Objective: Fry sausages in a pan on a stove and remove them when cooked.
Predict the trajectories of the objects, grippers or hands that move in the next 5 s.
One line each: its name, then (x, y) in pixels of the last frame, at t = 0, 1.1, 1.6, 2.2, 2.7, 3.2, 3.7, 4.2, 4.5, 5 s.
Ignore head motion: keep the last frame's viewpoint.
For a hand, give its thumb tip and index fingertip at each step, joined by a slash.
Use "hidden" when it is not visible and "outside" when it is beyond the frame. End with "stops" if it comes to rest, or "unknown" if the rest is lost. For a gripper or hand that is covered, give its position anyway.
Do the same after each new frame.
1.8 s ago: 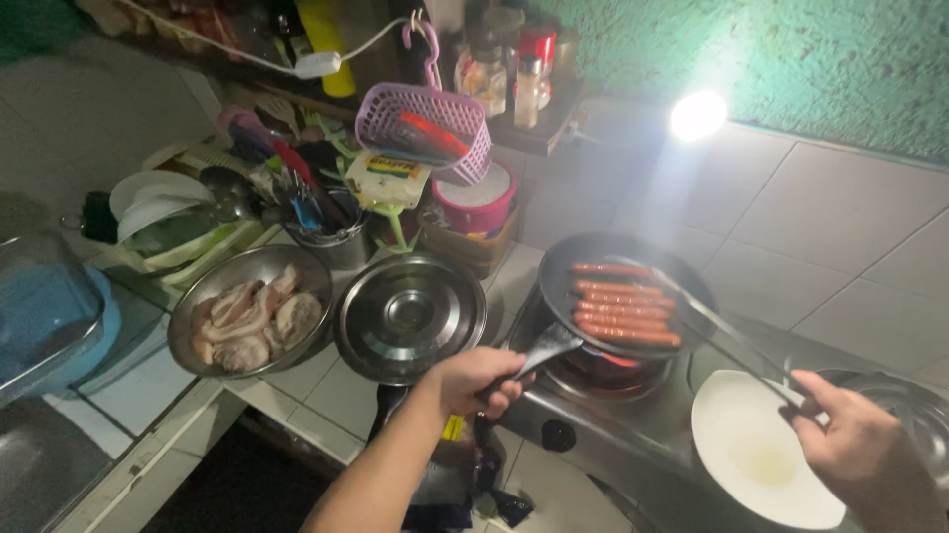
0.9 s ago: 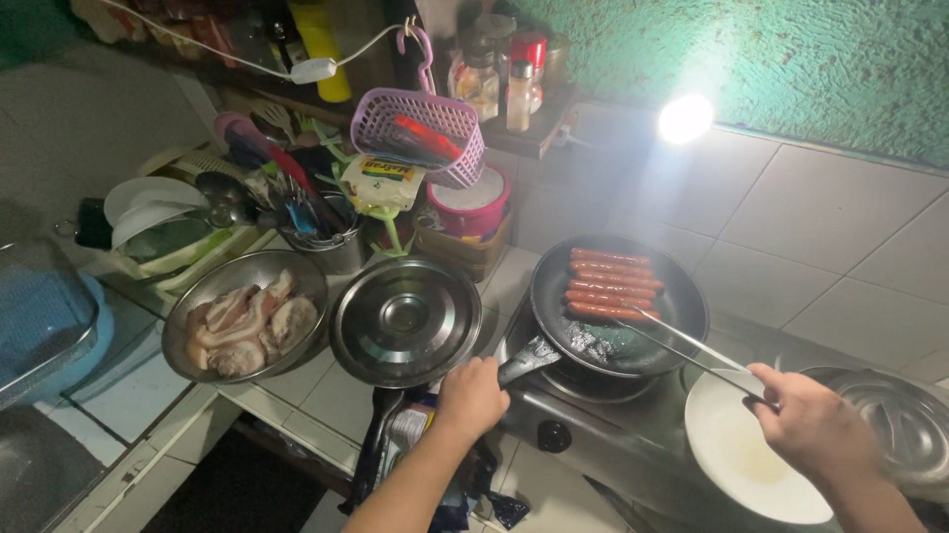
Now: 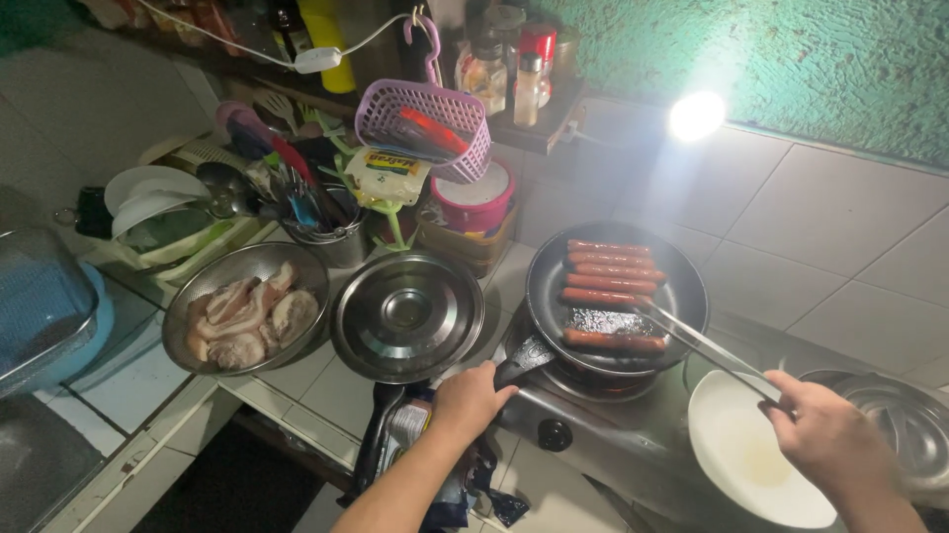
metal tongs: (715, 354) (718, 333) (747, 377) (741, 398) (690, 369) (689, 360) (682, 352) (688, 330) (686, 342) (692, 304)
red sausage: (614, 342) (614, 342) (629, 360) (626, 326) (619, 322) (616, 348) stops
red sausage: (607, 298) (611, 340) (610, 337) (615, 306) (612, 309) (612, 309) (608, 332) stops
red sausage: (611, 284) (611, 284) (629, 334) (634, 308) (610, 309) stops
red sausage: (618, 272) (618, 272) (635, 319) (633, 289) (623, 288) (623, 288) (623, 288) (618, 301) stops
red sausage: (611, 259) (611, 259) (628, 307) (631, 282) (612, 280) stops
red sausage: (609, 249) (616, 289) (610, 288) (619, 265) (612, 265) (612, 265) (612, 265) (612, 265) (612, 265) (606, 280)
right hand: (773, 407)/(775, 375) (768, 391)/(777, 361) (781, 459)/(799, 426) (781, 487)/(797, 449) (755, 418)/(752, 389) (748, 399)/(740, 376) (750, 389)/(747, 369) (753, 383)/(751, 352) (744, 378)/(739, 359) (743, 344)/(739, 327)

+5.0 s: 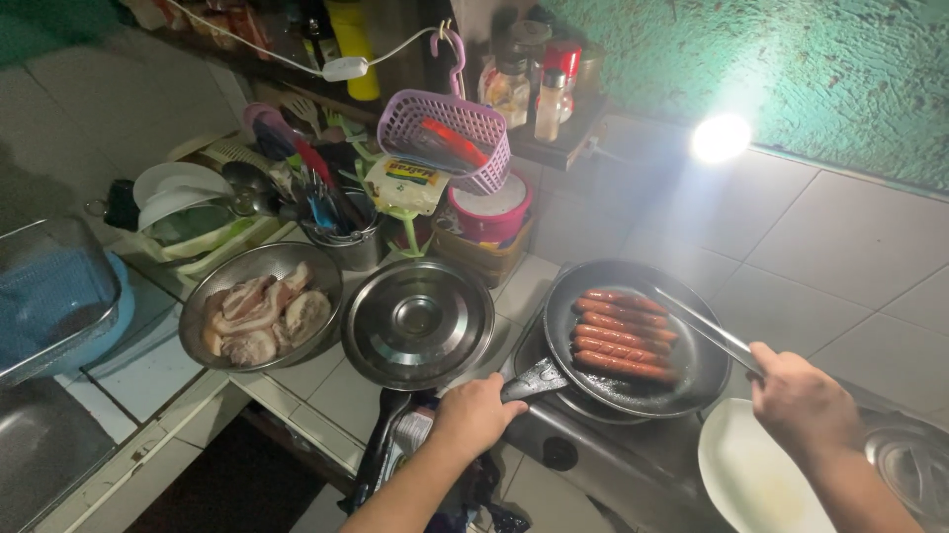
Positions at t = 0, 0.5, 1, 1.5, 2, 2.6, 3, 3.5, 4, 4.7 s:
metal tongs: (712, 330) (755, 377) (768, 412) (756, 424) (777, 438) (771, 449) (770, 444) (761, 441) (767, 446) (768, 448)
red sausage: (624, 367) (629, 365) (639, 344) (627, 345) (647, 396) (647, 394) (644, 392) (637, 349) (639, 343) (640, 390)
red sausage: (620, 351) (625, 350) (635, 329) (622, 330) (637, 377) (635, 379) (633, 377) (630, 333) (633, 328) (630, 374)
red sausage: (623, 338) (628, 339) (641, 321) (625, 320) (639, 366) (635, 368) (631, 366) (626, 323) (631, 318) (626, 360)
red sausage: (629, 326) (631, 326) (640, 303) (623, 302) (643, 343) (638, 351) (636, 349) (631, 308) (637, 305) (634, 346)
red sausage: (621, 312) (624, 314) (637, 293) (619, 294) (635, 332) (627, 340) (624, 338) (624, 297) (632, 293) (617, 313)
red sausage: (624, 301) (626, 302) (636, 280) (618, 279) (635, 312) (627, 326) (625, 325) (625, 285) (634, 282) (619, 299)
left hand: (520, 406)/(494, 397) (517, 412)/(498, 394) (530, 395)/(508, 377) (518, 428)/(520, 422) (529, 448)/(528, 442) (533, 436)/(520, 409) (520, 424)/(513, 401) (520, 411)/(512, 395) (518, 419)/(519, 417) (520, 435)/(514, 435)
right hand: (764, 375)/(760, 357) (795, 465)/(812, 431) (797, 509)/(820, 476) (777, 524)/(802, 491) outside/(823, 504) outside/(806, 512) outside/(799, 505) outside/(797, 504) outside/(808, 510) outside/(809, 508)

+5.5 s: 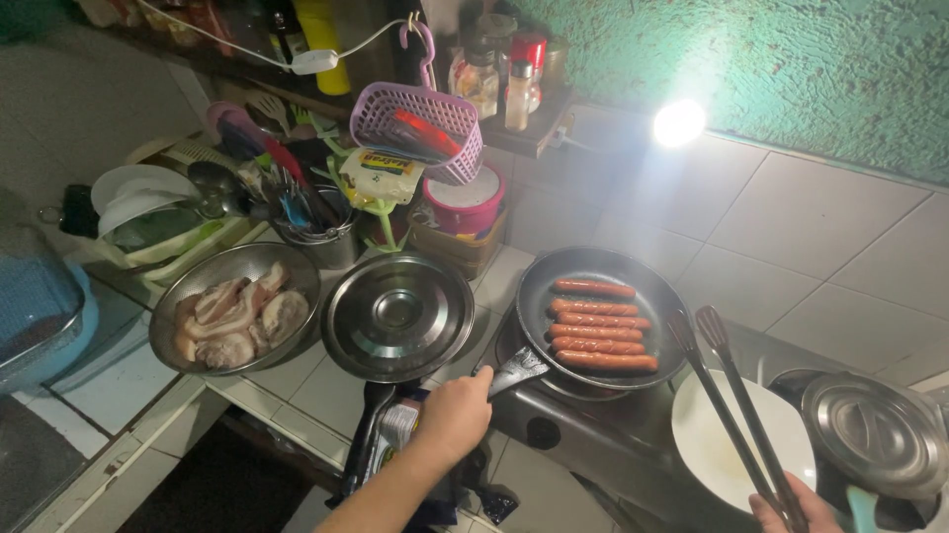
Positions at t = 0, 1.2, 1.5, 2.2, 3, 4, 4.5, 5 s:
metal tongs: (734, 413) (676, 371) (685, 378) (681, 357) (680, 357) (682, 342) (680, 339) (673, 348)
red sausage: (607, 360) (601, 332) (602, 355) (602, 355) (602, 355) (602, 355) (606, 383) (601, 376)
red sausage: (599, 346) (598, 319) (595, 318) (595, 334) (598, 341) (598, 341) (601, 368) (596, 360)
red sausage: (596, 333) (595, 306) (595, 306) (595, 306) (593, 313) (596, 327) (596, 352) (592, 343)
red sausage: (603, 320) (603, 296) (603, 296) (603, 296) (603, 296) (603, 315) (607, 339) (601, 334)
red sausage: (595, 308) (596, 286) (596, 286) (596, 286) (596, 286) (596, 286) (599, 320) (595, 313)
left hand: (479, 402)/(478, 391) (481, 392)/(477, 396) (479, 392)/(476, 394) (477, 394)/(473, 390) (475, 398)/(472, 397) (487, 410)/(489, 406) (479, 419)/(482, 415) (499, 435)/(514, 450)
right hand: (757, 501)/(772, 470) (739, 430)/(737, 396) (763, 440)/(759, 404) (744, 408)/(743, 372) (737, 402)/(735, 379) (742, 406)/(738, 371) (739, 402)/(737, 367) (732, 401)/(724, 370)

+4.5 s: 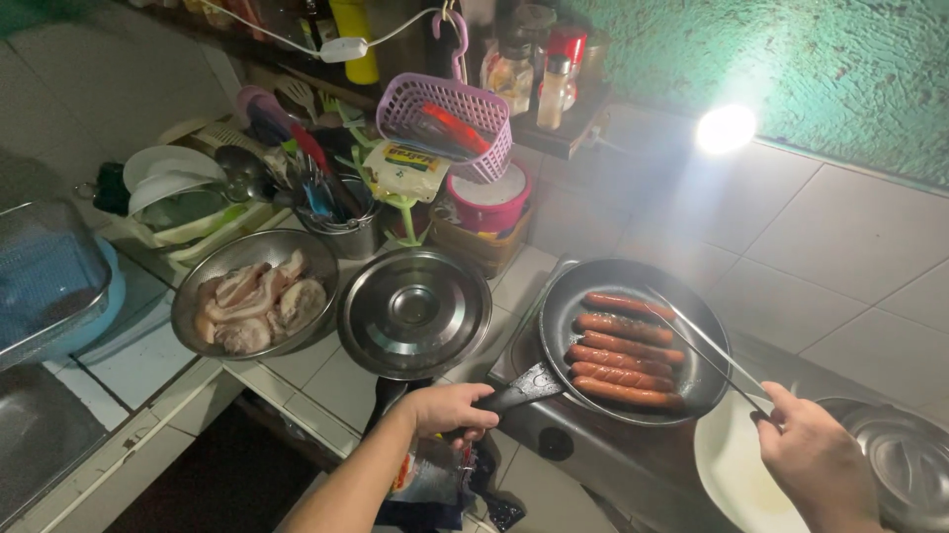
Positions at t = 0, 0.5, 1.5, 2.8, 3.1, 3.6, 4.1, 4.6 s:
black frying pan: (635, 341) (629, 337) (629, 337) (629, 337) (629, 337) (630, 338) (628, 313) (615, 310)
metal tongs: (710, 352) (702, 362) (712, 353) (721, 395) (720, 371) (720, 426) (706, 388) (724, 368)
red sausage: (627, 394) (622, 386) (622, 386) (622, 386) (622, 386) (620, 383) (627, 343) (616, 340)
red sausage: (623, 378) (618, 369) (618, 369) (618, 369) (618, 369) (618, 369) (618, 328) (610, 326)
red sausage: (620, 361) (616, 352) (616, 352) (616, 352) (616, 352) (616, 352) (618, 317) (605, 315)
red sausage: (632, 348) (624, 342) (624, 342) (623, 339) (628, 334) (625, 330) (623, 303) (612, 300)
red sausage: (624, 329) (621, 321) (621, 321) (621, 321) (621, 321) (621, 321) (619, 292) (605, 291)
red sausage: (629, 305) (624, 307) (619, 290) (622, 304) (622, 304) (622, 304) (617, 280) (604, 278)
left hand: (493, 422)/(496, 418) (512, 438)/(527, 454) (472, 412)/(499, 438) (538, 460)/(539, 456) (536, 464)/(531, 455) (440, 393)/(467, 404) (485, 402)/(495, 400) (510, 400)/(511, 407)
right hand: (771, 424)/(771, 387) (765, 423)/(757, 390) (773, 409)/(768, 380) (792, 453)/(787, 410) (781, 425)/(779, 392) (808, 488)/(786, 439) (779, 439)/(771, 402) (795, 454)/(796, 409)

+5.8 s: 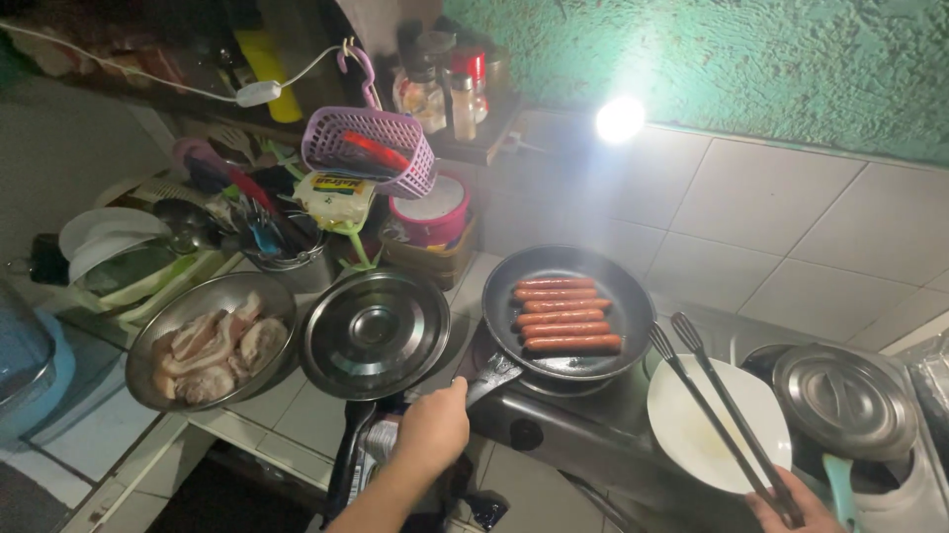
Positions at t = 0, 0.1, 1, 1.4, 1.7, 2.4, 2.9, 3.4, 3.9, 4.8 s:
metal tongs: (722, 413) (726, 411) (721, 407) (724, 409) (720, 407) (720, 404) (721, 398) (726, 405) (710, 401) (704, 406)
red sausage: (572, 343) (577, 339) (564, 318) (565, 322) (582, 359) (582, 362) (585, 352) (567, 325) stops
red sausage: (566, 329) (571, 325) (558, 305) (558, 306) (573, 346) (574, 350) (575, 339) (562, 312) stops
red sausage: (560, 317) (565, 314) (550, 293) (548, 291) (562, 331) (561, 336) (561, 326) (551, 299) (551, 298) (547, 305)
red sausage: (566, 305) (572, 303) (557, 282) (554, 278) (569, 313) (572, 324) (577, 314) (566, 289) stops
red sausage: (556, 295) (560, 293) (547, 273) (543, 267) (555, 298) (559, 313) (564, 305) (557, 279) stops
red sausage: (556, 283) (558, 283) (546, 261) (544, 255) (551, 281) (556, 302) (561, 293) (555, 268) stops
left hand: (451, 411)/(455, 403) (447, 402)/(455, 396) (468, 416)/(485, 409) (483, 438)/(490, 426) (483, 433)/(493, 424) (460, 421)/(458, 399) (449, 406)/(455, 395) (459, 406)/(449, 388) (454, 401)/(437, 387) (452, 397)/(436, 390)
right hand: (754, 498)/(767, 463) (759, 496)/(767, 463) (754, 495)/(756, 457) (757, 499)/(764, 462) (755, 498)/(763, 459) (752, 491)/(761, 456) (758, 488)/(763, 450) (759, 495)/(765, 457) (749, 479)/(756, 450) (740, 482)/(747, 450)

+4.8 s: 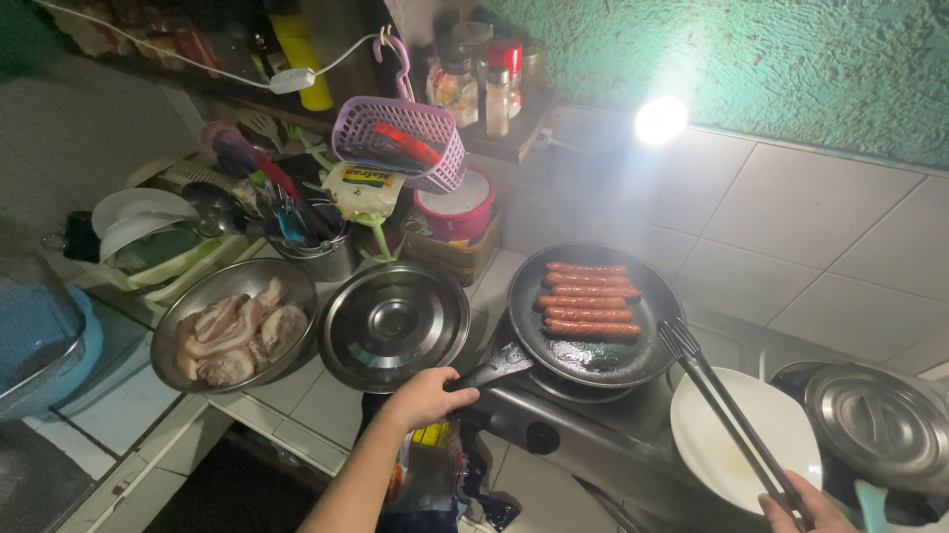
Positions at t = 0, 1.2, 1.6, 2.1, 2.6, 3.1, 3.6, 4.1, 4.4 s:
metal tongs: (733, 419) (659, 367) (688, 384) (688, 386) (671, 373) (681, 381) (728, 378) (727, 378) (723, 386)
red sausage: (592, 327) (588, 328) (594, 343) (593, 353) (592, 355) (591, 350) (596, 352) (602, 379) (602, 379)
red sausage: (589, 314) (589, 314) (589, 314) (589, 314) (585, 327) (588, 336) (592, 336) (597, 364) (595, 363)
red sausage: (581, 302) (581, 302) (581, 302) (581, 302) (581, 302) (581, 302) (578, 320) (582, 349) (583, 349)
red sausage: (596, 292) (596, 292) (596, 292) (596, 292) (596, 292) (596, 292) (596, 295) (600, 336) (599, 337)
red sausage: (587, 280) (587, 280) (587, 280) (587, 280) (587, 280) (587, 280) (586, 281) (589, 323) (590, 324)
red sausage: (586, 268) (586, 268) (586, 268) (586, 268) (586, 268) (586, 268) (585, 268) (588, 309) (587, 310)
left hand: (473, 395)/(457, 386) (461, 377)/(465, 383) (466, 382)/(467, 387) (465, 389)/(465, 388) (464, 392)/(465, 391) (468, 393)/(469, 398) (476, 433)/(482, 425) (475, 427)/(476, 422) (475, 427)/(473, 404)
right hand: (768, 502)/(777, 469) (718, 426)/(714, 388) (754, 449)/(753, 412) (751, 439)/(748, 401) (734, 416)/(722, 382) (748, 431)/(742, 394) (776, 454)/(787, 416) (771, 459)/(780, 422) (763, 472)/(772, 432)

